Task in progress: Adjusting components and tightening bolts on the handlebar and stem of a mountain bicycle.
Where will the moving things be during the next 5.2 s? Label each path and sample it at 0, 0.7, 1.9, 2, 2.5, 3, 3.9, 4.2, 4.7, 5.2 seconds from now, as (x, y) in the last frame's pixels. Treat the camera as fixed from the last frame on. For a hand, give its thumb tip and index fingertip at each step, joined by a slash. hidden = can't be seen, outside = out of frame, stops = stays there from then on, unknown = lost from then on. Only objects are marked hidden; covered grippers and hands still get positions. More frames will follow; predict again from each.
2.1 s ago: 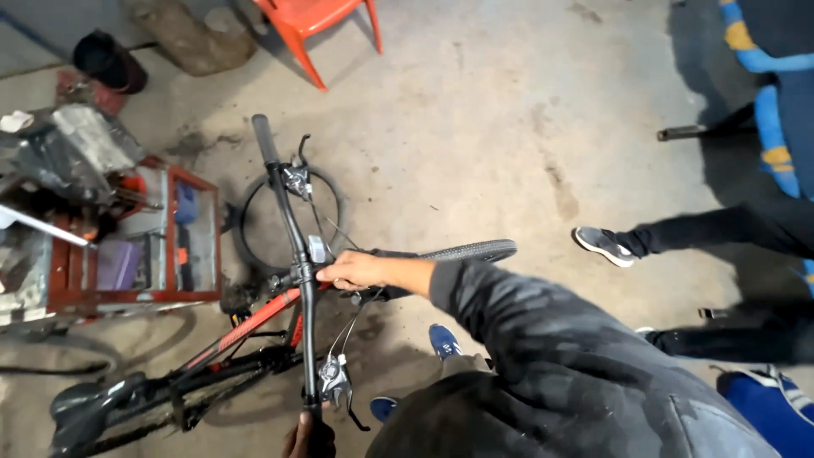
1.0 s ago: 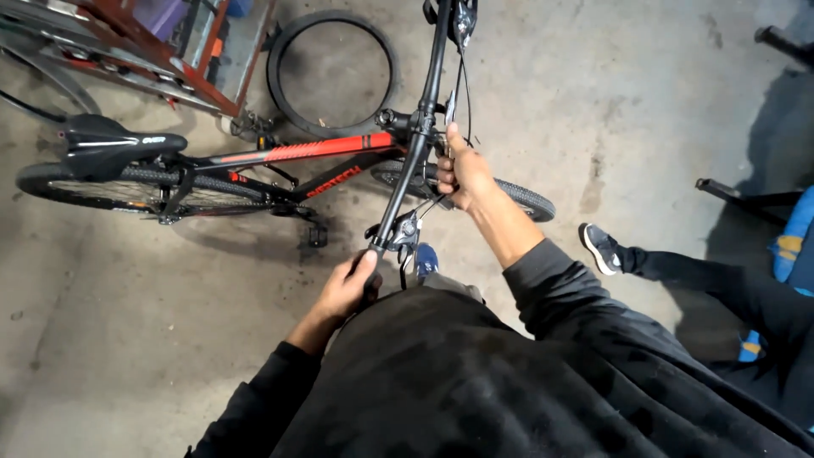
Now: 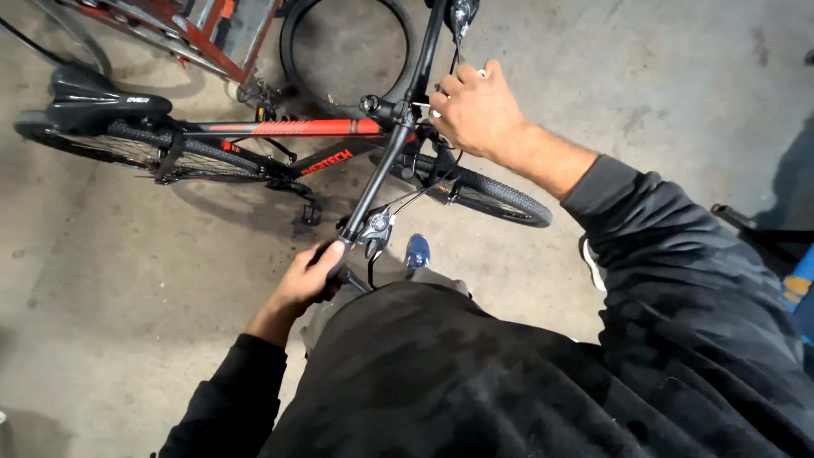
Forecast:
left hand: (336, 244)/(351, 250) (336, 241)/(353, 249) (338, 242)/(354, 250) (338, 241)/(352, 251) (341, 245)/(356, 253) (342, 242)/(347, 264) (353, 239)/(362, 251) (354, 239)/(363, 252) (342, 230)/(347, 265) (344, 231)/(348, 266)
right hand: (438, 115)/(450, 104) (435, 120)/(448, 107) (437, 115)/(450, 96) (438, 115)/(453, 99) (425, 119)/(466, 98) (424, 94)/(447, 121) (433, 91)/(442, 120) (441, 84)/(446, 118) (441, 127)/(456, 120) (440, 127)/(451, 117)

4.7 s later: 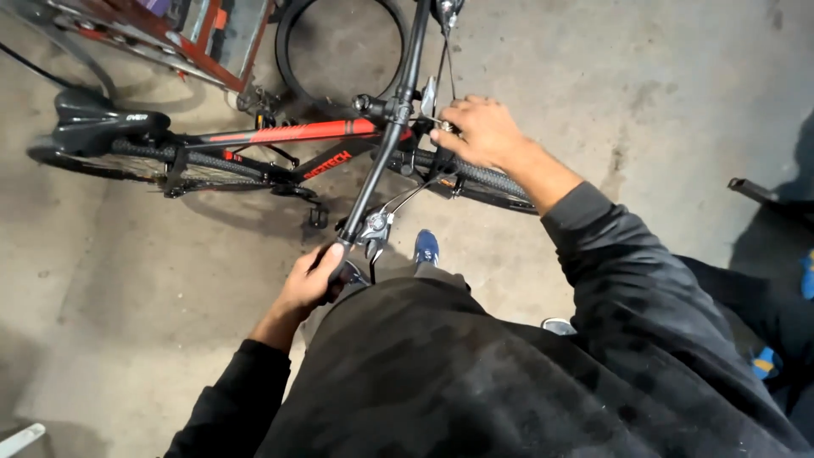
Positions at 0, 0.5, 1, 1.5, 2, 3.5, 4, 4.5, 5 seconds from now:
red and black mountain bicycle: (295, 132) (296, 133) (294, 136) (284, 145) (286, 145) (288, 151) (285, 156) stops
silver folding hex multi-tool: (448, 126) (443, 126) (440, 123) (445, 128) (440, 151) (472, 125) (436, 142) stops
left hand: (340, 241)/(347, 275) (342, 242)/(348, 276) (337, 249)/(350, 257) (345, 252)/(350, 274) (347, 256)/(352, 275) (348, 259)/(353, 285) (348, 257)/(352, 287) (350, 259)/(357, 277) (354, 262)/(362, 272)
right hand: (435, 134)/(450, 126) (434, 134)/(445, 123) (441, 126)/(448, 114) (428, 148)/(444, 149) (431, 122)/(435, 139) (450, 135)/(475, 149) (430, 153)/(441, 139) (433, 157)/(444, 144) (427, 156)/(447, 132)

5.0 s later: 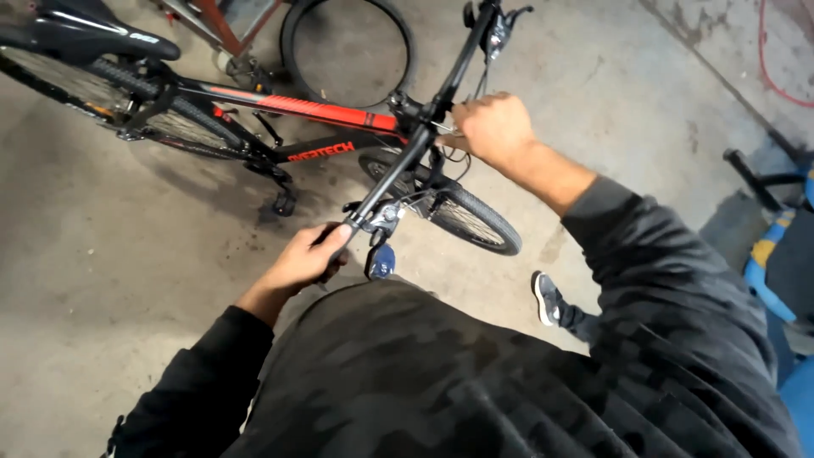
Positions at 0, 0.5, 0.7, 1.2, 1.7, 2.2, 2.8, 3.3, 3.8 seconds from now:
red and black mountain bicycle: (300, 108) (306, 105) (308, 99) (331, 90) (342, 89) (344, 92) (345, 89) stops
silver folding hex multi-tool: (455, 130) (472, 124) (458, 130) (457, 123) (463, 126) (463, 129) (470, 118) (463, 125) (460, 124)
left hand: (348, 228)/(350, 243) (351, 228)/(355, 240) (351, 224)/(353, 244) (352, 217)/(349, 252) (356, 216)/(354, 247) (349, 214)/(348, 239) stops
right hand: (441, 142)/(467, 122) (451, 125)/(471, 144) (468, 102)/(459, 144) (489, 105)/(457, 138) (485, 111)/(466, 142) (463, 132)/(466, 147) (461, 121)/(467, 132) (453, 132)/(462, 142) (446, 135)/(457, 144)

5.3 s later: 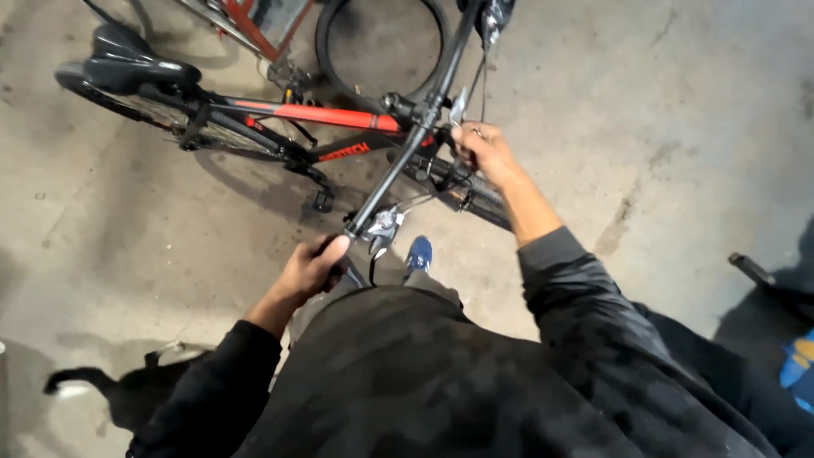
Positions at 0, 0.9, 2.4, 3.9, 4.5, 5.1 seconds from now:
red and black mountain bicycle: (315, 113) (320, 116) (329, 112) (271, 144) (261, 111) (368, 160)
silver folding hex multi-tool: (471, 132) (468, 134) (467, 137) (272, 222) (95, 18) hidden
left hand: (344, 236)/(342, 264) (340, 237)/(342, 255) (342, 243)/(344, 264) (292, 231)/(296, 245) (101, 24)/(116, 40) outside
right hand: (450, 129)/(459, 147) (460, 141)/(470, 133) (455, 138)/(469, 152) (335, 218)/(341, 203) (394, 200)/(398, 187) (411, 305)/(434, 325)

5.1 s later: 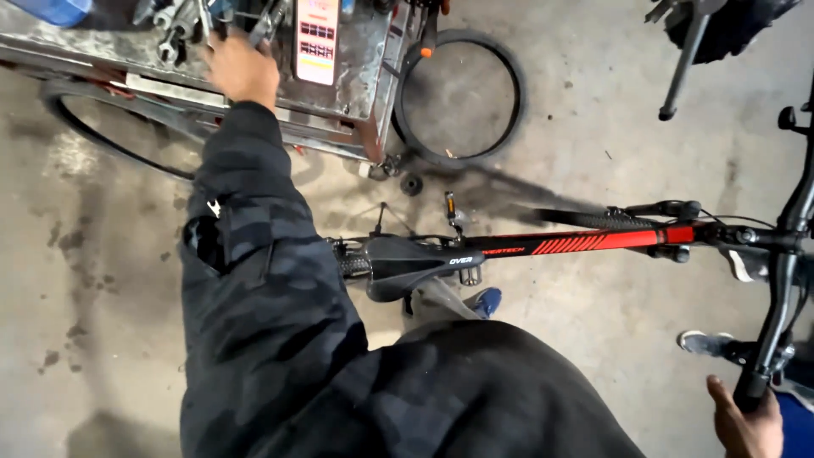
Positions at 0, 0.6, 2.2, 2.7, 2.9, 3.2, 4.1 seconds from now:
red and black mountain bicycle: (572, 243) (591, 251) hidden (534, 223) (587, 237) (572, 255) (591, 284)
left hand: (261, 46)/(238, 40) (378, 196)/(378, 189) (264, 135)/(258, 134) (409, 1)/outside unknown
right hand: (716, 383)/(742, 392) (750, 352)/(763, 361) unknown

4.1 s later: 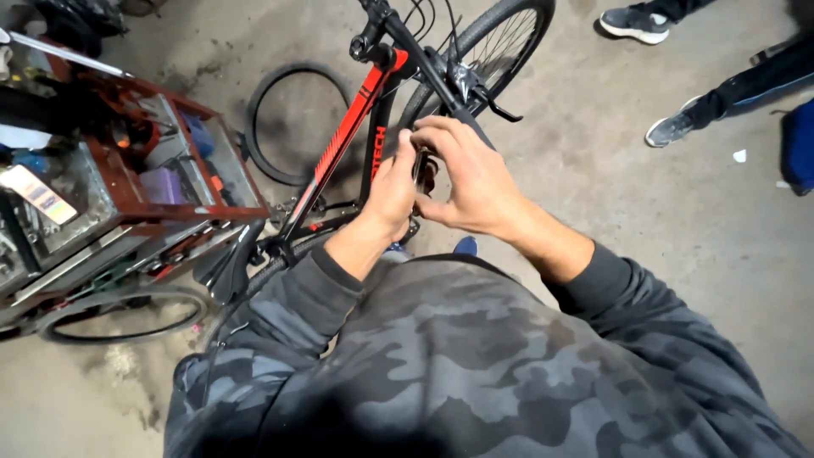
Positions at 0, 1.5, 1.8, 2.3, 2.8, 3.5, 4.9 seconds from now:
red and black mountain bicycle: (343, 132) (343, 132) (340, 147) (359, 136) (366, 138) (357, 134) (333, 135)
silver folding hex multi-tool: (420, 165) (429, 161) (449, 146) (454, 154) (450, 172) (424, 176) (454, 146)
left hand: (402, 133)/(428, 149) (443, 148)/(451, 157) (466, 138)/(469, 145) (470, 142)/(473, 154) (471, 138)/(473, 151) (472, 133)/(458, 152) (478, 143)/(469, 158)
right hand: (413, 198)/(413, 137) (498, 119)/(508, 101) (490, 104)/(495, 106) (490, 102)/(500, 105) (490, 106)/(501, 109) (486, 103)/(499, 105) (477, 105)/(493, 106)

